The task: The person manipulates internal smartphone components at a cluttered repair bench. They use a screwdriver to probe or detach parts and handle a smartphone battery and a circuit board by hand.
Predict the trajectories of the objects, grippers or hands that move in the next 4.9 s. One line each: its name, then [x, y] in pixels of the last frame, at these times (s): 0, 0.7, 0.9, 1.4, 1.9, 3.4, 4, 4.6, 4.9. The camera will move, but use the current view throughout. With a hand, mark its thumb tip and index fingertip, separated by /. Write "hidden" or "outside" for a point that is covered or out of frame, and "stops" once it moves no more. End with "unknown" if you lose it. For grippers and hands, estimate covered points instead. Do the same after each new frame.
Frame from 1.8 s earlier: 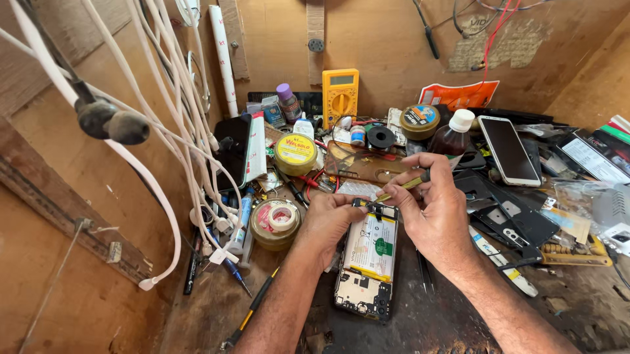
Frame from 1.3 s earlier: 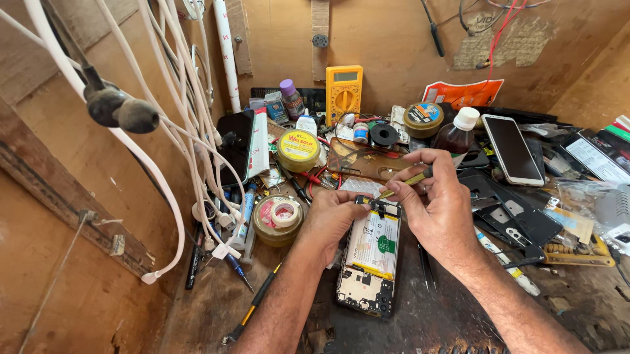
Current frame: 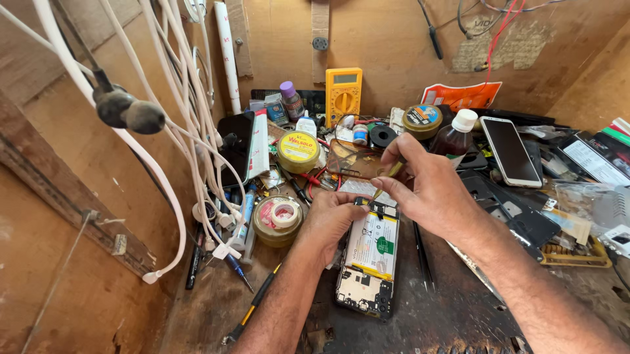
yellow-green precision screwdriver with black cap: [391, 176] [387, 175] [386, 174] [400, 175] [438, 202] [424, 211] [421, 214] [443, 190] [444, 200]
left hand: [366, 212]/[372, 201] [366, 211]/[370, 200] [366, 210]/[372, 202] [367, 210]/[373, 199] [367, 203]/[372, 194] [375, 199]/[373, 188] [374, 205]/[376, 190] [372, 208]/[377, 192] [371, 209]/[375, 191]
right hand: [377, 181]/[390, 164] [375, 183]/[387, 166] [371, 179]/[385, 158] [383, 178]/[399, 155] [417, 194]/[416, 202] [403, 196]/[401, 214] [397, 201]/[393, 211] [433, 189]/[423, 187] [425, 199]/[423, 200]

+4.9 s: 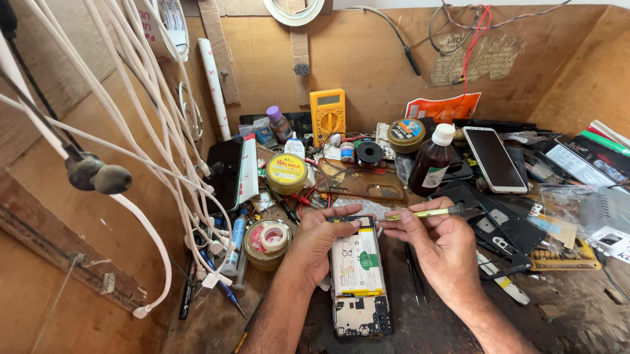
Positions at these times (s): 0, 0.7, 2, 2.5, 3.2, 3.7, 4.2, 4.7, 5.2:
yellow-green precision screwdriver with black cap: [425, 213] [422, 219] [418, 225] [441, 210] [440, 219] [436, 227] [432, 220] [395, 199] [374, 203]
right hand: [406, 214]/[405, 215] [398, 221]/[391, 227] [397, 225]/[399, 222] [442, 203]/[426, 210] [424, 232]/[424, 228] [415, 242]/[427, 233] [417, 231]/[426, 227] [381, 206]/[378, 210] [365, 214]/[366, 219]

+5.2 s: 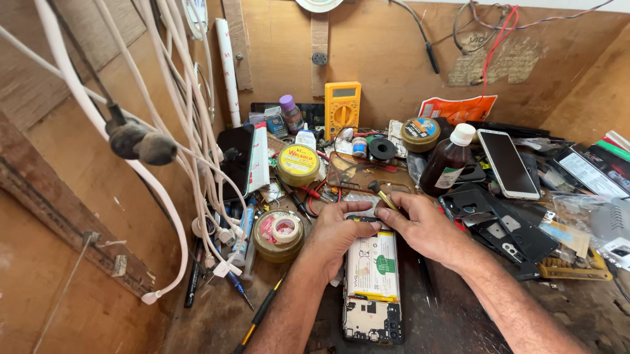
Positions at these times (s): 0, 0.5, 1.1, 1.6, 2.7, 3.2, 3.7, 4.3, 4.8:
yellow-green precision screwdriver with black cap: [390, 204] [388, 205] [390, 204] [391, 203] [401, 195] [427, 188] [415, 199] [412, 201] [405, 202]
right hand: [380, 213]/[380, 219] [377, 216]/[379, 221] [379, 213]/[375, 219] [376, 214]/[375, 217] [393, 200]/[382, 206] [415, 191]/[421, 176] [405, 204]/[431, 168] [402, 208]/[425, 172] [396, 205]/[412, 177]

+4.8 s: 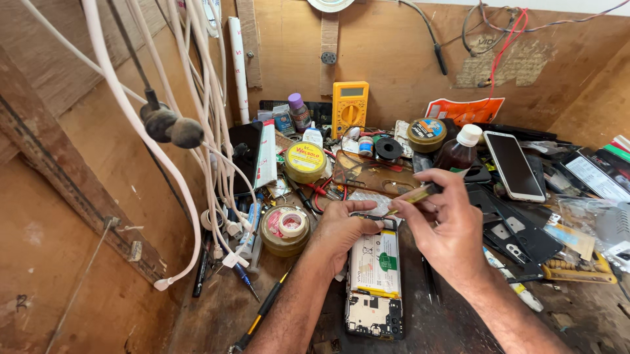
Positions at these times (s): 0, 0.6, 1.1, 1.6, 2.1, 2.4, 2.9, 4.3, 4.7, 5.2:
yellow-green precision screwdriver with black cap: [412, 200] [401, 193] [401, 190] [403, 191] [402, 190] [401, 188] [403, 191] [470, 179] [452, 214] [447, 217]
right hand: [403, 202]/[420, 175] [388, 195]/[400, 175] [390, 195]/[402, 173] [394, 203]/[396, 176] [386, 195]/[400, 168] [390, 199]/[398, 175] [390, 199]/[406, 174] [465, 181]/[470, 163] [433, 224]/[440, 216] [427, 227]/[436, 222]

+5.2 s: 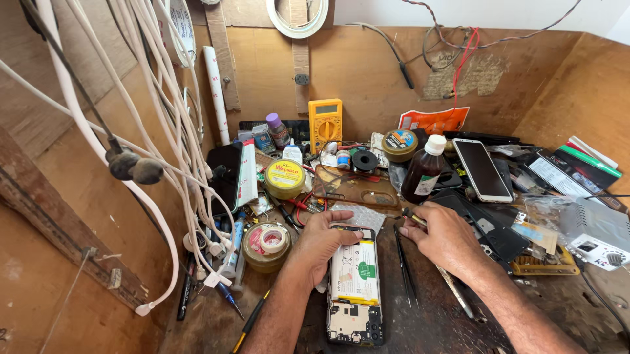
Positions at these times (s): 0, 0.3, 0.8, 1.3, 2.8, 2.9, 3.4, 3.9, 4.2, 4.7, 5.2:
yellow-green precision screwdriver with black cap: [420, 221] [419, 218] [391, 211] [385, 217] [384, 219] [383, 220] [382, 219] [384, 217] [384, 220] [381, 219] [371, 216]
left hand: [359, 236]/[354, 215] [359, 236]/[354, 213] [351, 225]/[347, 206] stops
right hand: [402, 232]/[411, 226] [407, 223]/[417, 213] [374, 216]/[371, 216] [369, 220]/[365, 221] [366, 223]/[373, 223] [366, 223]/[374, 223] [366, 224]/[375, 224] [368, 222]/[370, 224] [369, 225]/[373, 225] [367, 223]/[377, 219] [366, 229]/[376, 220]

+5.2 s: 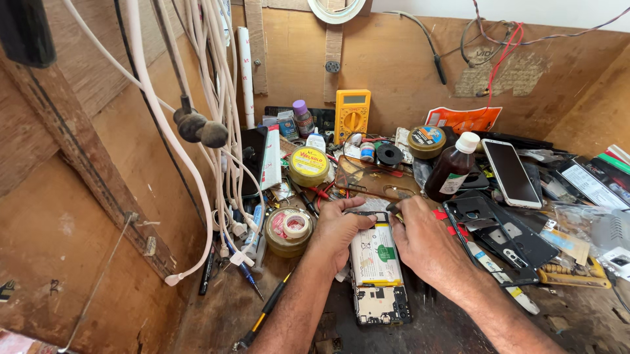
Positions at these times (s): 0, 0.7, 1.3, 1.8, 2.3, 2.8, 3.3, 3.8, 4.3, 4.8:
yellow-green precision screwdriver with black cap: [398, 212] [416, 213] [435, 218] [425, 218] [417, 198] [412, 209] [408, 209] [407, 208] [412, 213] [411, 212]
left hand: [374, 219]/[366, 200] [374, 220]/[368, 201] [375, 220]/[378, 208] [378, 220]/[373, 207] [376, 217]/[375, 203] stops
right hand: [392, 224]/[402, 217] [401, 214]/[410, 214] [420, 222]/[424, 214] [408, 226]/[415, 216] [405, 204]/[414, 208] [397, 205]/[391, 213] [392, 206]/[389, 215] [386, 205]/[381, 208] [392, 208]/[388, 213] [391, 209]/[390, 214]

